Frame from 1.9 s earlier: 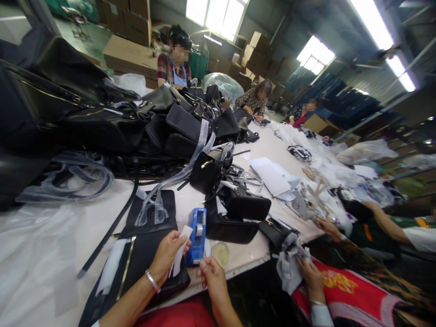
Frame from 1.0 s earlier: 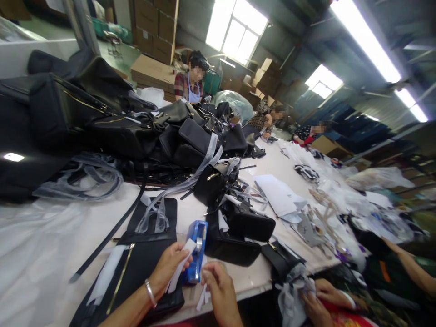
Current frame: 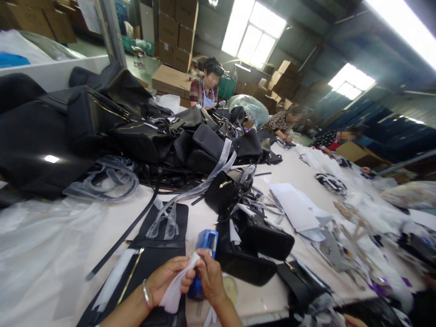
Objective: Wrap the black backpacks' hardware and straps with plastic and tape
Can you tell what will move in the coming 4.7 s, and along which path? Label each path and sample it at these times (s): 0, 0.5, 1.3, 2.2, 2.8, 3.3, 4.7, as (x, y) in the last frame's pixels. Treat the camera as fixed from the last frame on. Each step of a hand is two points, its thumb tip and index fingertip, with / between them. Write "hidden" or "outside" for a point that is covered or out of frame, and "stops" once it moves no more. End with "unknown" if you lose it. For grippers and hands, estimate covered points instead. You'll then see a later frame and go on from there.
white wrapping strip: (178, 284) (185, 283) (186, 279) (182, 276) (179, 270) (182, 271) (185, 279)
left hand: (192, 264)/(196, 265) (201, 265)/(198, 270) (188, 275)/(195, 276) (192, 273)/(190, 280) (185, 265)/(184, 274) (187, 267)/(188, 276) (190, 276)/(192, 282)
right hand: (200, 259)/(194, 256) (199, 258)/(196, 261) (194, 282)/(194, 271) (183, 307)/(189, 274) (218, 254)/(220, 269) (208, 284)/(208, 294) (195, 275)/(189, 279)

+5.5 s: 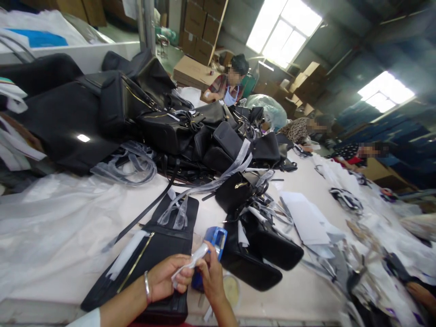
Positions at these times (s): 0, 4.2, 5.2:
black backpack with wrapped straps: (153, 259) (312, 225) (285, 219)
right hand: (203, 259)/(206, 243) (363, 244)/(360, 230) unknown

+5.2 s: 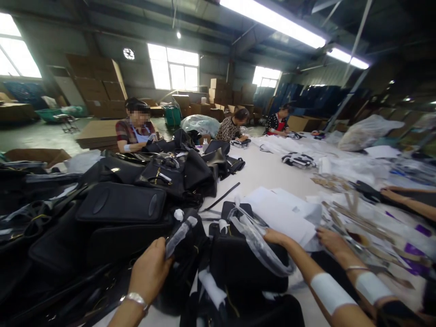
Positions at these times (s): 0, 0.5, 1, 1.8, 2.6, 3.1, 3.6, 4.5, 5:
black backpack with wrapped straps: (244, 269) (245, 255) stops

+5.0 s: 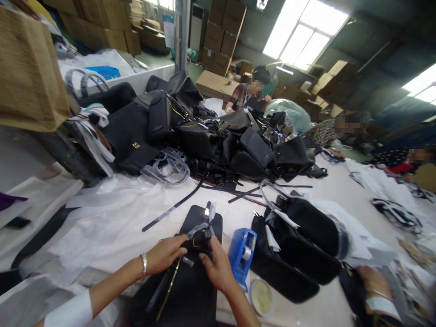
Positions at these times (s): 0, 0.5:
black backpack with gold zipper: (185, 282) (192, 253)
left hand: (185, 250)/(190, 248) (189, 223)/(191, 227)
right hand: (203, 254)/(203, 237) (200, 230)/(197, 225)

